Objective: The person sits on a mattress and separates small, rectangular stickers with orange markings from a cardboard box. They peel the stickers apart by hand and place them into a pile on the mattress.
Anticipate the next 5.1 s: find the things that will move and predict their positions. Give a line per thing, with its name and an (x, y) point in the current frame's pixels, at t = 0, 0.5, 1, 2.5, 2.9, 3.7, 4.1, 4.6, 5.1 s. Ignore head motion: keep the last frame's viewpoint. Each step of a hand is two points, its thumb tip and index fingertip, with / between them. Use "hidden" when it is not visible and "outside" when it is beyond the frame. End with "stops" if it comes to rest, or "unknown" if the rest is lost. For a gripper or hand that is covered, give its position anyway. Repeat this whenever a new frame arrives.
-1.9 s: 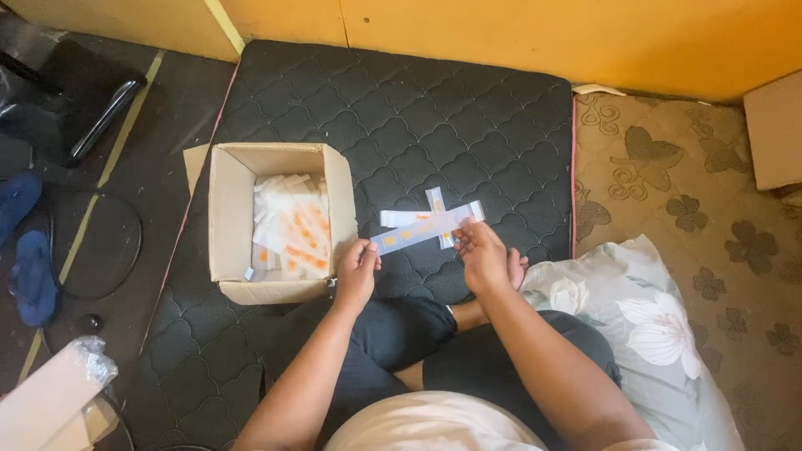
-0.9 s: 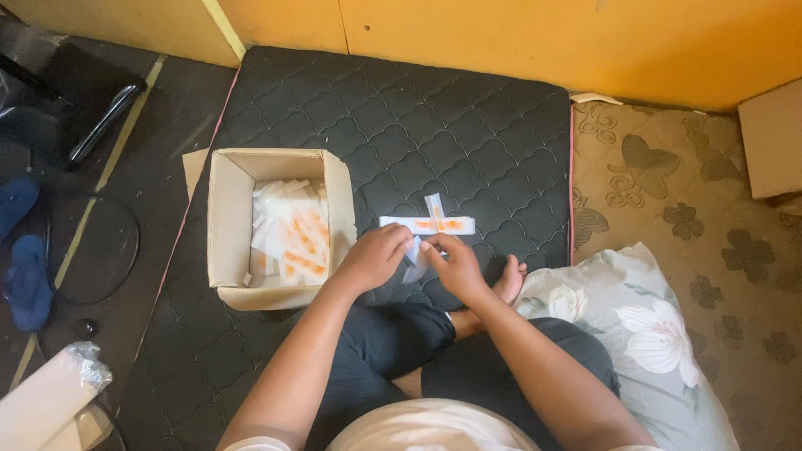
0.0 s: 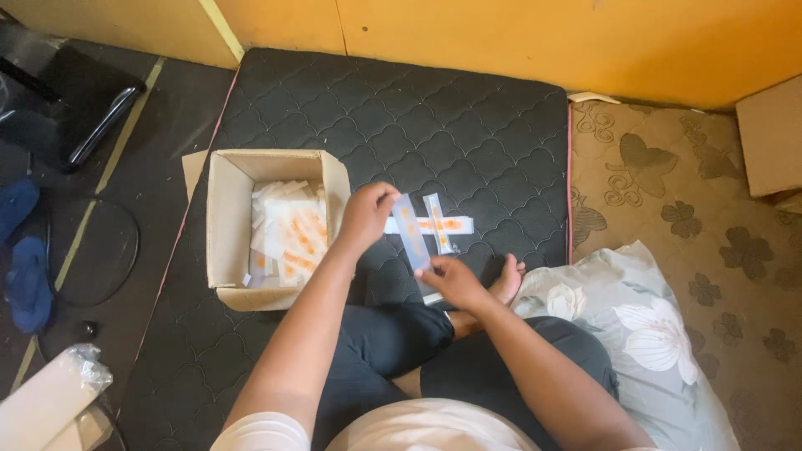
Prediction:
translucent sticker strip with orange markings: (415, 244) (411, 240) (423, 237) (421, 239) (420, 239) (423, 237) (433, 242) (436, 237) (444, 232)
left hand: (394, 194)/(399, 195) (391, 188)/(394, 191) (382, 189)/(377, 184) (378, 254)/(382, 258) (376, 253)/(381, 256) (380, 251)/(384, 249) (399, 259)/(408, 255) (400, 266)/(412, 264) (400, 260)/(391, 238)
right hand: (422, 275)/(421, 276) (419, 279)/(418, 285) (416, 267)/(412, 269) (471, 232)/(466, 227) (472, 231)/(467, 227) (462, 237)/(461, 234) (440, 244)/(434, 244) (438, 242)/(433, 247) (446, 237)/(448, 243)

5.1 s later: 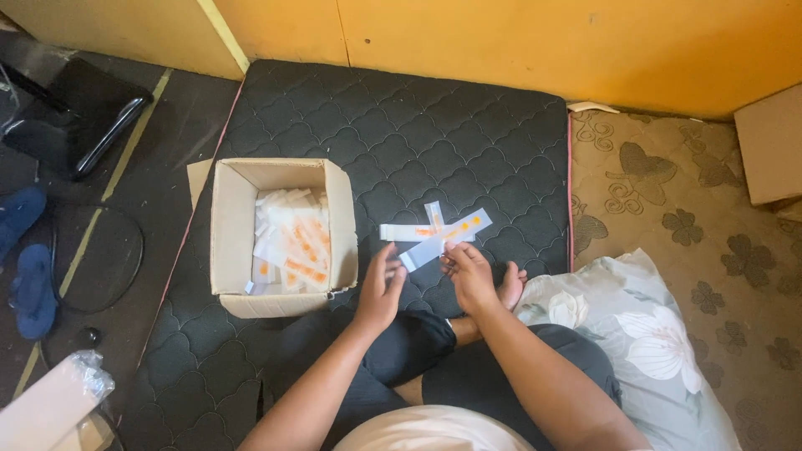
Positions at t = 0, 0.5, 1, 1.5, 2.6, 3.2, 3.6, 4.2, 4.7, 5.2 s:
translucent sticker strip with orange markings: (446, 239) (445, 239) (435, 236) (431, 234) (423, 238) (423, 235) (425, 235) (442, 250) (439, 232) (436, 233)
left hand: (402, 267)/(394, 245) (402, 263)/(400, 257) (385, 252)/(385, 247) (380, 244)/(382, 241) (412, 187)/(412, 189) (413, 187)/(414, 188) (416, 187)/(416, 188) (411, 259)/(419, 269) (382, 238)/(384, 249) (381, 237)/(384, 245)
right hand: (448, 244)/(450, 250) (445, 247)/(448, 252) (471, 238)/(468, 235) (474, 237)/(480, 227) (426, 286)/(426, 283) (421, 289)/(422, 283) (420, 284)/(420, 277) (426, 258)/(416, 261) (485, 227)/(474, 232) (484, 233)/(475, 233)

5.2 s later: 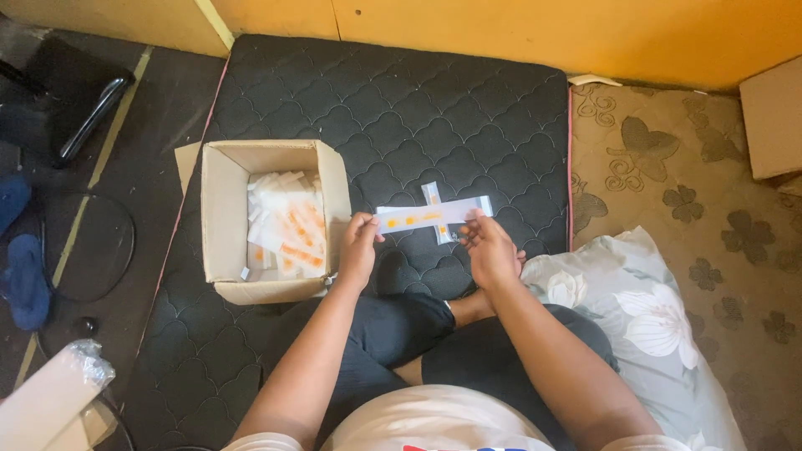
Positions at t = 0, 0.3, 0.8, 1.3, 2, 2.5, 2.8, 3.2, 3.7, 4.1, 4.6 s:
translucent sticker strip with orange markings: (432, 215) (432, 215) (412, 223) (425, 236) (419, 231) (438, 234) (433, 231) (431, 223) (423, 224) (418, 203) (421, 213)
left hand: (375, 220)/(379, 228) (374, 220)/(380, 224) (405, 208)/(408, 205) (410, 182)/(414, 180) (409, 169)/(413, 172) (389, 189)/(390, 186) (413, 252)/(409, 248) (380, 241)/(379, 240) (375, 236)/(375, 236) (382, 213)/(379, 211) (380, 217)/(378, 214)
right hand: (481, 214)/(472, 214) (480, 213)/(470, 215) (435, 227)/(441, 213) (428, 250)/(431, 254) (418, 273)/(418, 271) (431, 247)/(428, 241) (418, 242)/(415, 249) (460, 222)/(455, 230) (478, 217)/(467, 220) (470, 218)/(466, 217) (448, 237)/(460, 224)

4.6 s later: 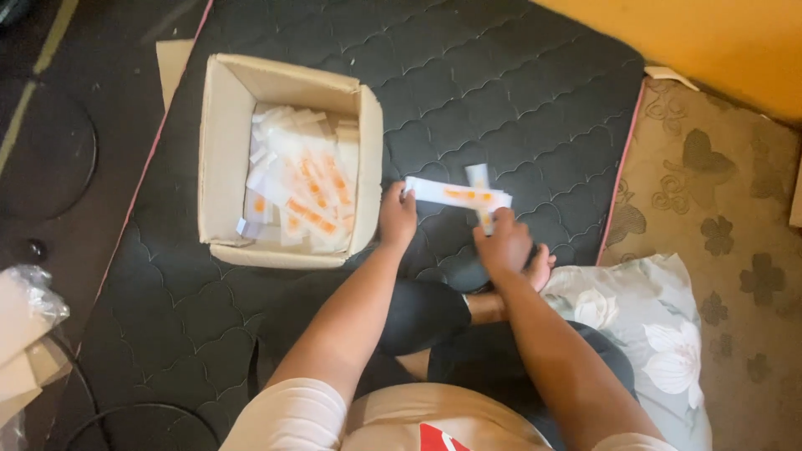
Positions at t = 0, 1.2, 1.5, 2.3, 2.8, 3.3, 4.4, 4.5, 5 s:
translucent sticker strip with orange markings: hidden hidden hidden (390, 252) (441, 243) (447, 253) (464, 235) (465, 236) (477, 234)
left hand: (410, 191)/(407, 186) (277, 204)/(278, 180) (291, 203)/(281, 183) (349, 247)/(366, 251) (417, 235)/(415, 239) (432, 261)/(426, 252) (440, 237)/(436, 243) (442, 238)/(439, 245) (448, 239)/(448, 243)
right hand: (480, 228)/(497, 217) (314, 214)/(310, 198) (332, 221)/(331, 217) (414, 264)/(408, 257) (507, 276)/(498, 251) (512, 261)/(505, 243) (460, 272)/(459, 250) (464, 263)/(461, 243) (487, 242)/(478, 248)

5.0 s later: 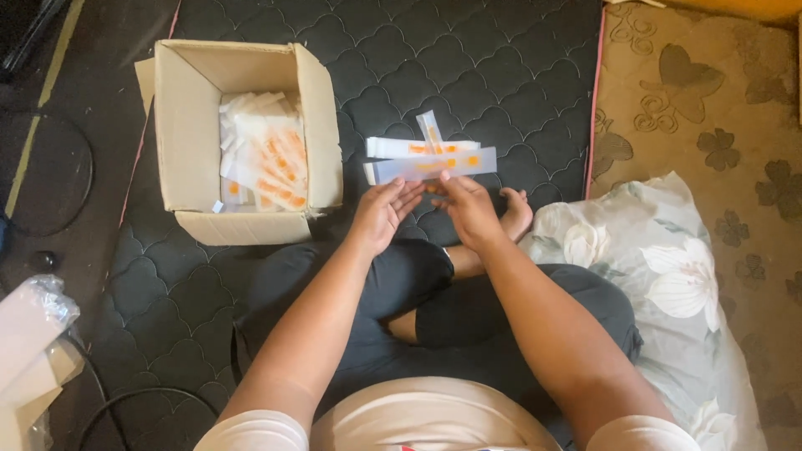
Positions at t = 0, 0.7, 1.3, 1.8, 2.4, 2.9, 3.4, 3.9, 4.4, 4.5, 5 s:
translucent sticker strip with orange markings: (431, 167) (412, 166) (413, 162) (412, 159) (419, 176) (398, 188) (391, 190) (392, 191) (443, 168) (451, 163) (450, 164)
left hand: (404, 177)/(406, 182) (382, 175)/(381, 182) (377, 169)/(379, 178) (376, 165)/(378, 171) (412, 175)/(415, 179) (384, 161)/(384, 166) (376, 159)/(378, 165) (378, 159)/(381, 165) (399, 166)/(409, 174) (415, 178)/(416, 178) (392, 176)/(392, 180)
right hand: (440, 171)/(435, 181) (473, 166)/(461, 161) (477, 161)/(461, 168) (476, 160)/(461, 167) (424, 187)/(427, 195) (406, 230)/(404, 226) (398, 250)/(392, 239) (397, 249)/(393, 240) (435, 172)/(424, 184) (440, 173)/(429, 182) (479, 154)/(459, 150)

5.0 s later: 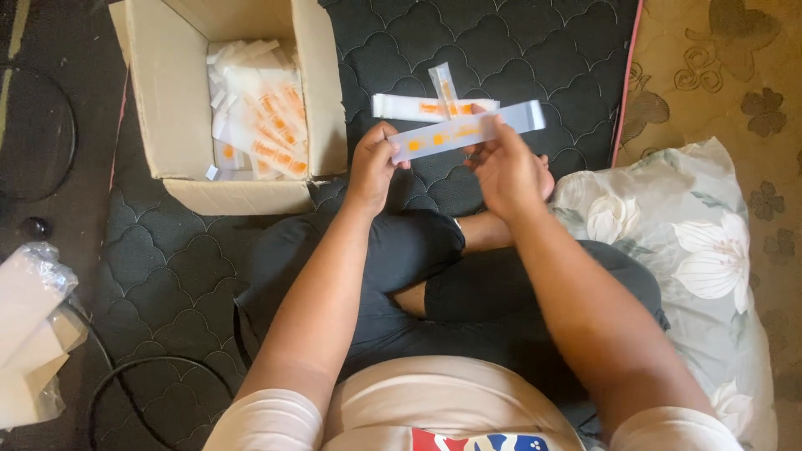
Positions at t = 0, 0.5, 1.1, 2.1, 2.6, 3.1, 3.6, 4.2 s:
translucent sticker strip with orange markings: (465, 132) (458, 134) (453, 124) (449, 128) (436, 137) (448, 162) (419, 165) (420, 172)
left hand: (399, 145)/(399, 149) (387, 140)/(390, 143) (381, 127)/(382, 133) (380, 123)/(384, 126) (381, 120)/(386, 120) (431, 143)/(434, 138) (389, 123)/(396, 125) (384, 120)/(390, 124)
right hand: (500, 121)/(476, 115) (507, 127)/(505, 125) (511, 109)/(504, 114) (501, 127)/(501, 117) (490, 140)/(491, 128) (458, 159)/(459, 168) (440, 206)/(438, 201) (447, 215)/(448, 216)

